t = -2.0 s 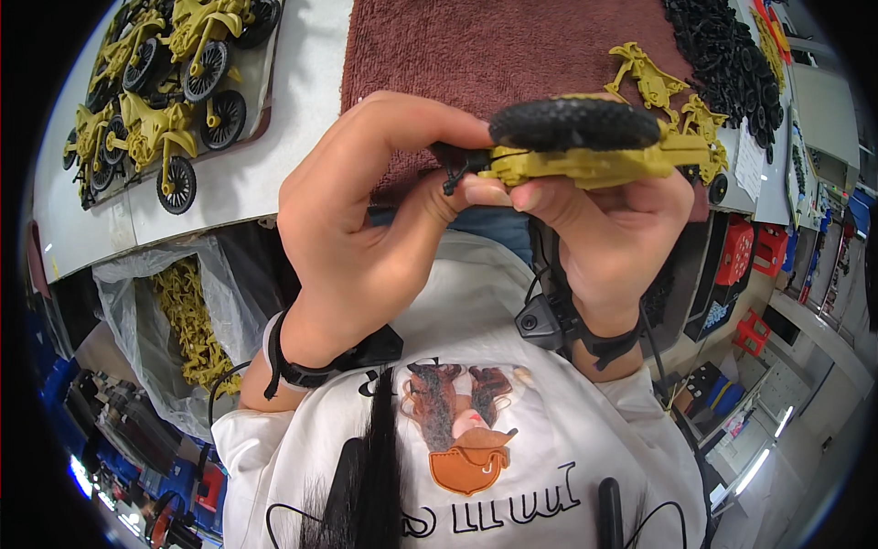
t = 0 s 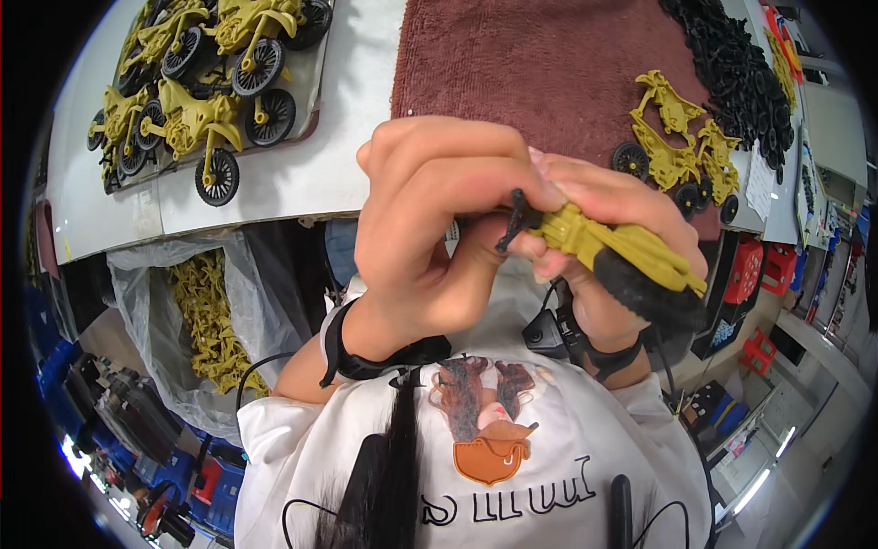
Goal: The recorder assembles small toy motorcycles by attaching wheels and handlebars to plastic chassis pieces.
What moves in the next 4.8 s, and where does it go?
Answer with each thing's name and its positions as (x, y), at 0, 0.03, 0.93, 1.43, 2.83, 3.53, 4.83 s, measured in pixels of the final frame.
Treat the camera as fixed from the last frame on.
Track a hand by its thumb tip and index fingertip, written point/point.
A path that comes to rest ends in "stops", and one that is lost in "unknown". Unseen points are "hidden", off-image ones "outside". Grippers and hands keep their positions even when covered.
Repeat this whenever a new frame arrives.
yellow toy motorcycle: (593, 244) (592, 245) (602, 209) (590, 209) (559, 149) (483, 179) (174, 8)
left hand: (496, 230)/(533, 192) (501, 228)/(527, 187) (537, 221)/(511, 140) (531, 208)/(499, 146) (510, 214)/(503, 185) (463, 222)/(441, 87) (197, 3)/outside
right hand: (522, 247)/(558, 182) (527, 245)/(561, 182) (530, 240)/(575, 152) (516, 252)/(555, 154) (564, 173)/(568, 71) (538, 219)/(546, 151) (639, 157)/(626, 149)

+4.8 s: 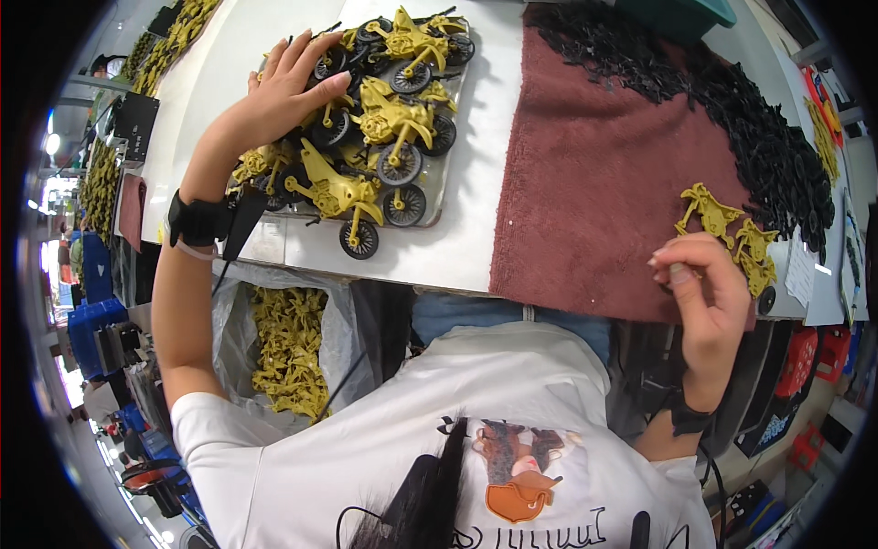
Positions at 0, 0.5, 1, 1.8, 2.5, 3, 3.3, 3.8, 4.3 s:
yellow toy motorcycle: (313, 71) (333, 70) (332, 62) hidden hidden hidden hidden hidden hidden
yellow motorcycle chassis with black wheels: (705, 262) (705, 262) (697, 264) (603, 234) stops
black toy handlebar: hidden hidden hidden hidden hidden (811, 182) (682, 199) (647, 214) (627, 201)
small black toy kickstand: hidden hidden hidden hidden (585, 198) (575, 281) (595, 271) stops
left hand: (336, 76)/(329, 36) (327, 83)/(326, 37) (341, 93)/(338, 47) (583, 76)/(573, 55) (571, 199)/(556, 194) (568, 283)/(558, 283) (585, 283)/(576, 279) (584, 275)/(571, 276) (589, 270)/(575, 278)
right hand: (674, 264)/(664, 258) (748, 263)/(749, 246) (689, 289)/(709, 247) (786, 257)/(793, 227) (757, 161)/(758, 147) (808, 194)/(805, 178) (685, 223)/(683, 201) (643, 235)/(648, 215) (634, 220)/(640, 205)

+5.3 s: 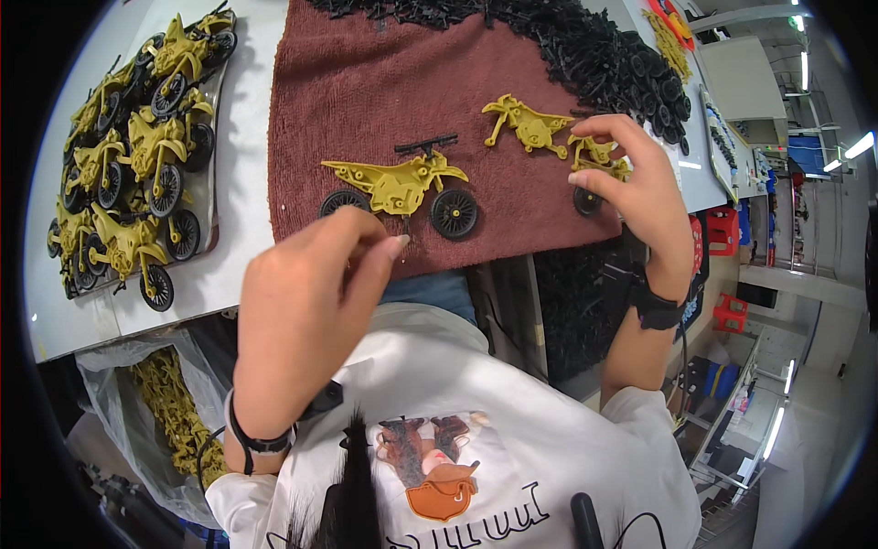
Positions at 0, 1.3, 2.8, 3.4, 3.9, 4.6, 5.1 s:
yellow motorcycle chassis with black wheels: (398, 185) (387, 200) (396, 210) (391, 227) (439, 185) (458, 216) (57, 182)
yellow motorcycle half shell: (532, 128) (404, 184) (409, 210) (405, 233) (463, 187) (485, 223) (54, 187)
black toy handlebar: (425, 143) (425, 143) (471, 159) (503, 196) hidden hidden hidden
small black toy kickstand: (406, 228) hidden hidden hidden (375, 221) (392, 250) hidden
left hand: (388, 245)/(371, 241) (362, 212)/(383, 153) (366, 237)/(350, 179) (382, 256)/(354, 195) (399, 264)/(372, 198) (387, 270)/(379, 217) unknown
right hand: (575, 171)/(580, 127) (443, 190)/(435, 152) (431, 212)/(448, 137) (434, 256)/(458, 178) (444, 228)/(447, 149) (404, 290)/(411, 200) (418, 281)/(469, 101)

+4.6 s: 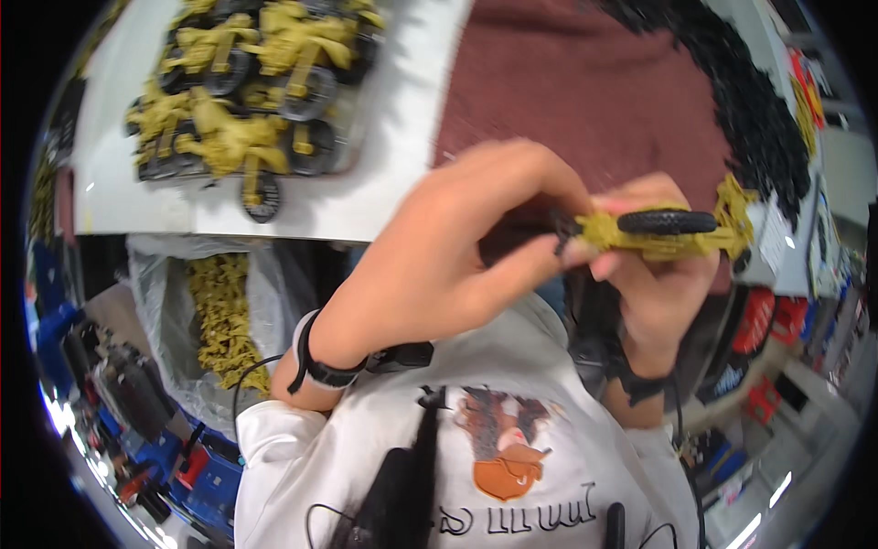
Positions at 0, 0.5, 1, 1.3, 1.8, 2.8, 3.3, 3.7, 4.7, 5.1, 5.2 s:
yellow motorcycle chassis with black wheels: (645, 233) (172, 39) (182, 66) hidden hidden hidden hidden hidden hidden hidden hidden
yellow motorcycle half shell: (648, 244) (172, 42) hidden hidden hidden hidden hidden hidden hidden hidden hidden
left hand: (558, 255)/(567, 201) (147, 58)/(136, 42) (164, 53)/(170, 62) (79, 112)/(90, 91) (363, 357)/(356, 347) (438, 397)/(438, 379) (427, 391)/(425, 384) (408, 394)/(408, 390) (305, 421)/(307, 418) (323, 325)/(324, 337) (340, 309)/(338, 329)
right hand: (570, 282)/(604, 198) (587, 279)/(677, 128) (632, 233)/(682, 150) (624, 253)/(660, 175) (480, 339)/(458, 310) (486, 304)/(470, 286) (481, 294)/(466, 276) (491, 270)/(480, 257) (508, 349)/(503, 320) (738, 284)/(755, 257) (738, 275)/(757, 242)

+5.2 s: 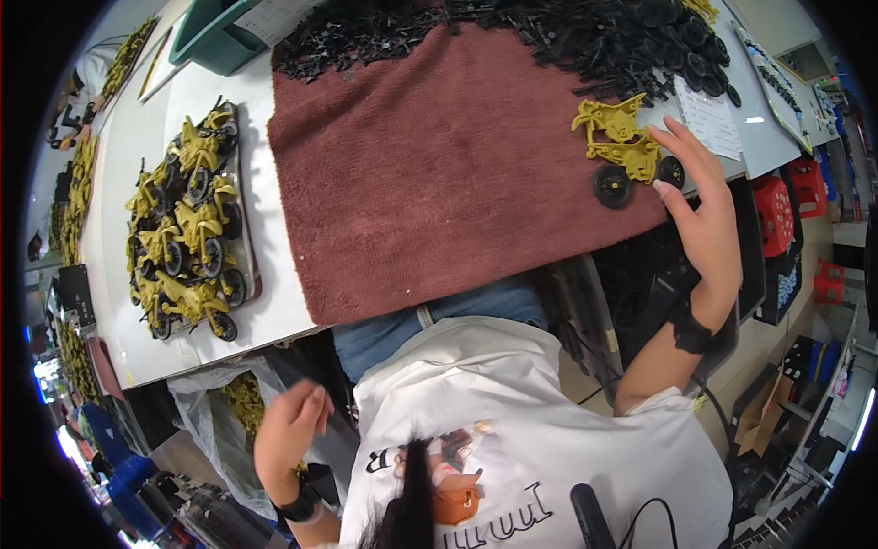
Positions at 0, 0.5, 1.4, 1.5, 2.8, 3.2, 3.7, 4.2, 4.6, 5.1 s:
yellow motorcycle chassis with black wheels: (631, 156) (641, 169) (490, 164) (494, 163) (437, 155) (437, 155) (437, 155) (428, 177) stops
black toy handlebar: hidden hidden hidden hidden (594, 129) (484, 183) (473, 203) (452, 166) (501, 139) (485, 147)
small black toy kickstand: hidden hidden (324, 92) (323, 107) (404, 200) (426, 215) (429, 216) (429, 201) (417, 213) hidden
left hand: (320, 396)/(328, 413) (337, 85)/(341, 87) (316, 93)/(313, 83) (315, 114)/(315, 101) (410, 215)/(395, 209) (431, 229)/(414, 229) (432, 229)/(419, 225) (437, 214)/(412, 224) (424, 225)/(406, 230) (424, 222)/(410, 227)
right hand: (669, 188)/(663, 141) (660, 202)/(662, 157) (513, 195)/(518, 146) (537, 184)/(539, 135) (633, 92)/(611, 89) (553, 199)/(533, 165) (522, 202)/(527, 189) (494, 173)/(512, 164) (539, 148)/(524, 126) (525, 140)/(523, 134)

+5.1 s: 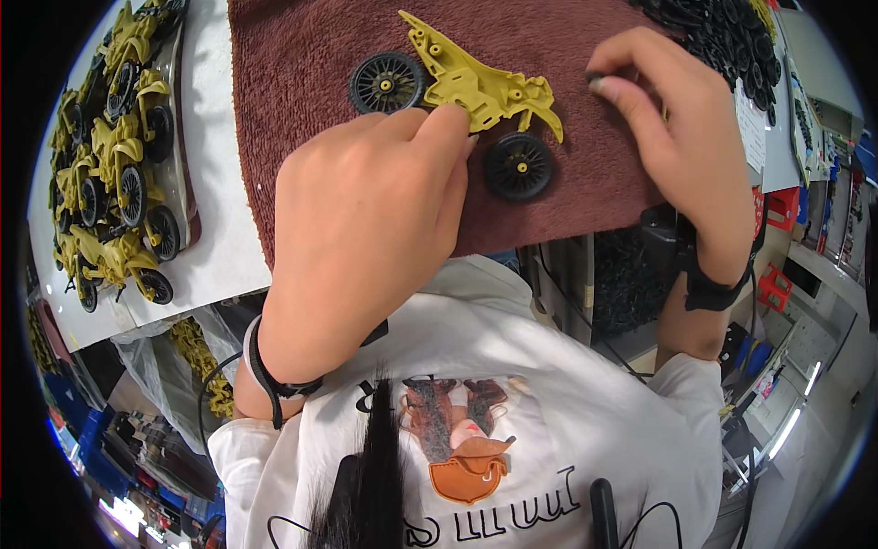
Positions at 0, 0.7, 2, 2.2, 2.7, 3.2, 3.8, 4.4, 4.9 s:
yellow motorcycle chassis with black wheels: (471, 89) (477, 92) (495, 118) (495, 118) (495, 118) (495, 118) (495, 133) (524, 147) (473, 188)
yellow motorcycle half shell: hidden hidden (694, 119) (733, 117) (496, 111) (473, 112) (460, 110) (486, 147) (454, 192)
black toy handlebar: (597, 82) (518, 59) (536, 60) (536, 60) (536, 60) (536, 60) (531, 74) (576, 100) (594, 166)
left hand: (451, 150)/(429, 154) (451, 153)/(425, 157) (367, 155)/(354, 154) (448, 163)/(431, 58) (435, 146)/(471, 69) (429, 144)/(447, 72) (404, 147)/(415, 81) (442, 183)/(416, 110) (426, 215)/(373, 119)
right hand: (609, 81)/(608, 73) (546, 71)/(544, 61) (688, 131)/(697, 73) (731, 139)/(752, 41) (513, 84)/(538, 23) (528, 111)/(535, 79) (502, 93)/(528, 97) (566, 136)/(650, 50) (499, 230)/(534, 116)

